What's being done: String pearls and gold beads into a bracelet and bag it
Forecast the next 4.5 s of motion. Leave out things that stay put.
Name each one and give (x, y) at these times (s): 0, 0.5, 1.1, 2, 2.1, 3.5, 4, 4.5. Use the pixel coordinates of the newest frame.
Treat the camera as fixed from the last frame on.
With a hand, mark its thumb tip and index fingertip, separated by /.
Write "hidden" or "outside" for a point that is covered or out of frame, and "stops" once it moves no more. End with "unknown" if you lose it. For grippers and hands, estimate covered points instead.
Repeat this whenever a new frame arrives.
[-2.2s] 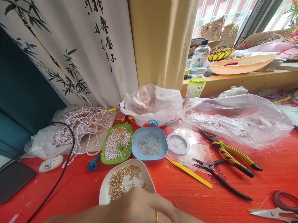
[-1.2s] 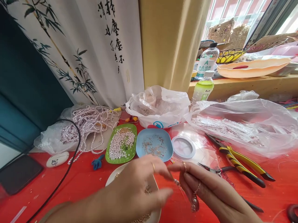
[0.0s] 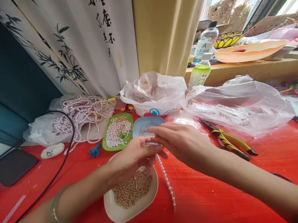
pearl and gold bead bracelet strand: (166, 178) (166, 172) (165, 169) stops
left hand: (164, 146)/(162, 150) (159, 142)/(160, 145) (152, 137)/(156, 136) (154, 141)/(156, 136) (156, 142)/(157, 137) (152, 139)/(155, 134) stops
right hand: (158, 137)/(151, 135) (182, 169)/(179, 177) (179, 157)/(176, 163) (160, 134)/(160, 135) (161, 136)/(161, 137) (159, 140)/(159, 150) stops

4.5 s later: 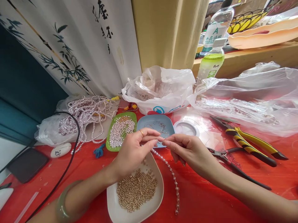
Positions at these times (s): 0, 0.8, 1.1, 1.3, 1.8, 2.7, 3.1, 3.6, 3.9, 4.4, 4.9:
pearl and gold bead bracelet strand: (172, 172) (172, 173) (175, 175) (178, 172) (175, 162) (159, 163) (155, 162) stops
left hand: (157, 139)/(159, 135) (152, 138)/(158, 124) (150, 147)/(156, 157) (166, 189)/(176, 205) (177, 195)/(170, 203) (160, 141)/(163, 142) (159, 139)/(159, 138) (157, 137)/(159, 135) (158, 138)/(158, 137) (157, 138)/(160, 136) (155, 140)/(159, 138)
right hand: (163, 141)/(165, 152) (164, 139)/(169, 151) (174, 131)/(171, 138) (176, 132)/(174, 140) (174, 136)/(174, 146) (173, 137)/(167, 146) (167, 144)/(162, 155) (165, 143)/(162, 154) (163, 148)/(160, 155) (163, 147)/(161, 153) (162, 147)/(159, 155)

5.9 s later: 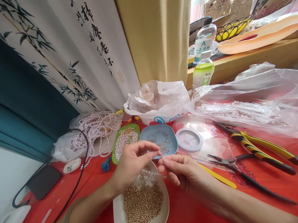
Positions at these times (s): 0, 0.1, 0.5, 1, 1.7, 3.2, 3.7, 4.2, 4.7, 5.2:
pearl and gold bead bracelet strand: (153, 173) (153, 173) (152, 175) (156, 183) (156, 183) (186, 192) (179, 192) (175, 192) (177, 194) (180, 195)
left hand: (158, 150)/(159, 149) (158, 151)/(160, 149) (161, 156)/(163, 153) (165, 164)/(166, 159) (163, 157)/(166, 152) (141, 145)/(139, 143) (156, 153)/(157, 154) (152, 153)/(153, 156) (132, 156)/(135, 153) (133, 154)/(135, 153)
right hand: (161, 159)/(158, 168) (161, 160)/(158, 168) (162, 157)/(160, 169) (166, 159)/(163, 176) (164, 158)/(159, 168) (165, 163)/(160, 169) (163, 163)/(161, 171) (155, 160)/(161, 169) stops

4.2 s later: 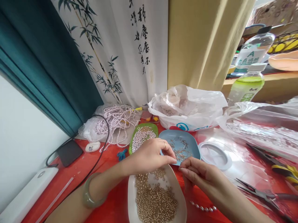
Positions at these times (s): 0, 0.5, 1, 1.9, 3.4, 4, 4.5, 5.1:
pearl and gold bead bracelet strand: (201, 208) (203, 211) (206, 213) (222, 217) stops
left hand: (177, 159)/(177, 163) (148, 155)/(152, 153) (150, 154)/(152, 154) (183, 161)/(181, 156) (186, 166)/(181, 160) (185, 165)/(182, 161) unknown
right hand: (180, 167)/(184, 179) (180, 166)/(185, 179) (179, 167)/(183, 178) (191, 170)/(197, 181) (190, 168)/(196, 182) (189, 174)/(193, 183) (189, 174)/(194, 183) (188, 170)/(194, 183)

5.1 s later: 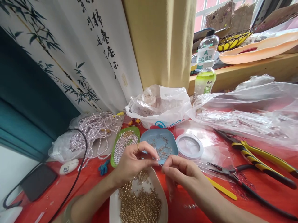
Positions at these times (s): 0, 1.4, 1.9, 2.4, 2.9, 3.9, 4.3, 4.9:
pearl and gold bead bracelet strand: (189, 206) (183, 203) (179, 199) (180, 198) (178, 198) (178, 199) (179, 199) (181, 202)
left hand: (160, 162)/(157, 160) (165, 170)/(155, 166) (152, 150)/(147, 151) (137, 158)/(141, 159) (138, 174)/(144, 178) (144, 175)/(148, 181) (146, 181)/(148, 185) (151, 169)/(155, 169)
right hand: (161, 167)/(167, 178) (157, 169)/(162, 182) (161, 166)/(163, 178) (163, 159)/(167, 171) (163, 159)/(168, 171) (163, 161)/(167, 173) (163, 162)/(166, 173) (161, 166)/(167, 178)

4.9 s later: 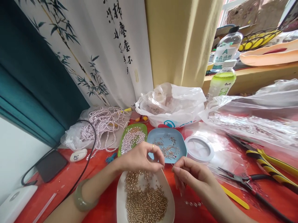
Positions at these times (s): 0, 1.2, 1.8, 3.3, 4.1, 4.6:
pearl and gold bead bracelet strand: (193, 204) (198, 209) (196, 206) (189, 201) (184, 197) (176, 197)
single gold bead: (163, 167) (172, 165) (174, 169) hidden hidden hidden
left hand: (160, 167)/(164, 167) (171, 165)/(170, 163) (174, 170)/(173, 168) (175, 191)/(181, 189) (187, 192)/(187, 187) (185, 176)/(186, 177)
right hand: (172, 166)/(177, 177) (172, 169)/(178, 180) (172, 165)/(172, 164) (183, 152)/(186, 165) (180, 155)/(183, 165) (176, 156)/(175, 164)

